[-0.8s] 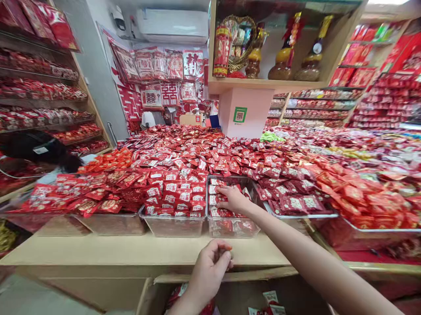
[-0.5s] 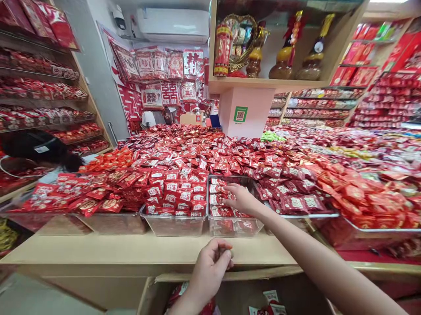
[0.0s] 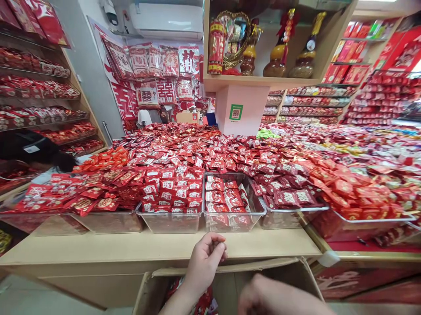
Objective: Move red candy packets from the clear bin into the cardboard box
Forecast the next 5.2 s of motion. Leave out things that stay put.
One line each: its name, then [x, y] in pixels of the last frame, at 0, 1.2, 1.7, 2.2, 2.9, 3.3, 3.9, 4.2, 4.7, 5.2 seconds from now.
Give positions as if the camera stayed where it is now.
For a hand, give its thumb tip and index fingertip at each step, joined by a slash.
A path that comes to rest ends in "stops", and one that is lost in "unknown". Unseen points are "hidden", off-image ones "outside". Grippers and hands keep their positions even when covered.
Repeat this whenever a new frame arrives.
red and white candy packet: hidden hidden hidden hidden [235, 255] [232, 253] [227, 247] stops
red and white candy packet: hidden hidden hidden hidden hidden [230, 266] [233, 202] [228, 201] stops
left hand: [224, 243]/[225, 242] [225, 243]/[225, 243] [225, 243]/[225, 243] [220, 240]/[223, 238] [233, 249]/[231, 242] [234, 253]/[233, 249] [229, 244]/[229, 239] stops
right hand: outside [236, 268]/[239, 272] unknown

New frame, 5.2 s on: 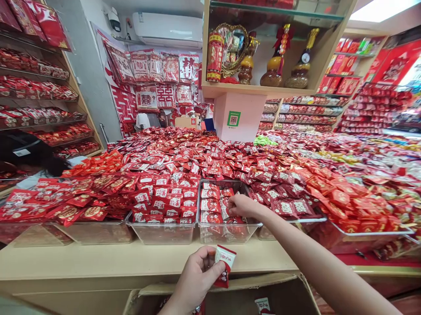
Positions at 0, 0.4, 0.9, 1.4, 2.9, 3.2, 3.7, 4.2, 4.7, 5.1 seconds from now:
red and white candy packet: [224, 265] [220, 263] [215, 254] [216, 253] [217, 252] [216, 253] [214, 247] [217, 250] [212, 255] [215, 256]
left hand: [225, 262]/[226, 257] [222, 258]/[221, 252] [215, 252]/[214, 248] [216, 250]/[213, 245] [214, 248]/[213, 243] [215, 249]/[214, 244] [211, 246]/[212, 240] [213, 248]/[211, 239] [221, 260]/[216, 241] [216, 249]/[214, 244]
right hand: [232, 213]/[230, 212] [232, 208]/[231, 209] [219, 255]/[221, 257] [229, 228]/[227, 232] [229, 209]/[228, 212] [231, 203]/[228, 203] [223, 216]/[224, 218] [224, 254]/[232, 259] [220, 268]/[217, 259] [225, 248]/[226, 247]

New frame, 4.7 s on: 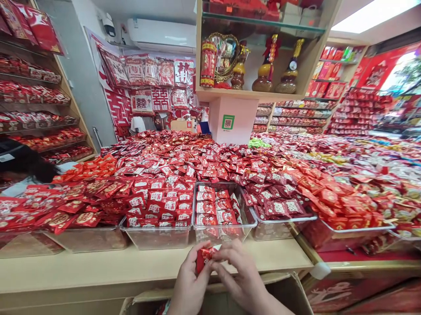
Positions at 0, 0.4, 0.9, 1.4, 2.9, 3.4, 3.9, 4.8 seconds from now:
red and white candy packet: [207, 257] [210, 258] [216, 265] [223, 220] hidden hidden hidden hidden
left hand: [216, 262]/[211, 243] [210, 250]/[209, 246] [225, 269]/[213, 252] [210, 252]/[206, 242] [218, 265]/[219, 263] [220, 270]/[221, 267] [211, 257]/[215, 256] [221, 264]/[215, 249]
right hand: [215, 270]/[212, 260] [220, 249]/[221, 248] [219, 256]/[221, 245] [231, 215]/[230, 213] [227, 289]/[225, 297] unknown

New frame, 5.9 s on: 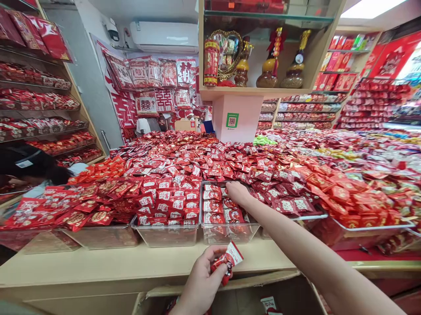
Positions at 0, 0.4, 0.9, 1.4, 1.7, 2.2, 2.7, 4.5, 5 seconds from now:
red and white candy packet: [228, 261] [228, 261] [223, 253] [220, 253] [224, 254] [216, 250] [223, 244] hidden hidden
left hand: [229, 263]/[230, 251] [229, 264]/[231, 252] [223, 255]/[217, 240] [228, 260]/[222, 241] [228, 261]/[227, 245] [220, 252]/[217, 238] [213, 246]/[214, 245] [228, 262]/[228, 261] [228, 265]/[228, 264]
right hand: [231, 189]/[228, 189] [231, 190]/[229, 190] [229, 206]/[229, 206] [230, 255]/[228, 251] [231, 252]/[227, 251] [224, 260]/[224, 260] [234, 241]/[235, 242] outside unknown

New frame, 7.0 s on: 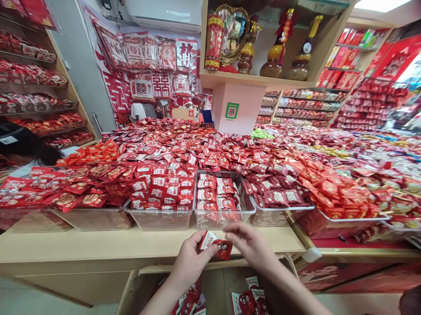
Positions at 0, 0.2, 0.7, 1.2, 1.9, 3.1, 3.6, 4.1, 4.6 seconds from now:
red and white candy packet: [216, 246] [216, 244] [216, 245] [212, 235] [228, 201] hidden hidden hidden hidden
left hand: [219, 244]/[219, 240] [216, 242]/[216, 237] [217, 242]/[217, 239] [212, 237]/[212, 232] [213, 238]/[213, 236] [217, 243]/[217, 241] [217, 244]/[217, 243] [213, 240]/[216, 240] [222, 248]/[222, 238]
right hand: [227, 229]/[226, 228] [227, 202]/[224, 201] [227, 200]/[226, 200] [218, 230]/[218, 229] [229, 202]/[232, 201] unknown

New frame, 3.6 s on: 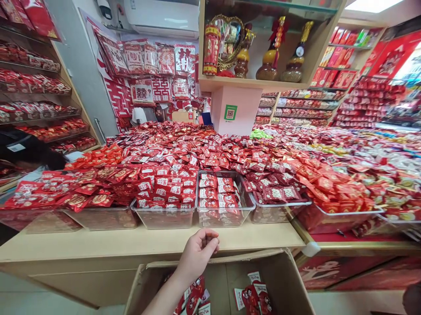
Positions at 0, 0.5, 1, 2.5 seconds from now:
left hand: [219, 239]/[219, 238] [215, 236]/[218, 236] [223, 243]/[223, 234] [213, 229]/[214, 235]

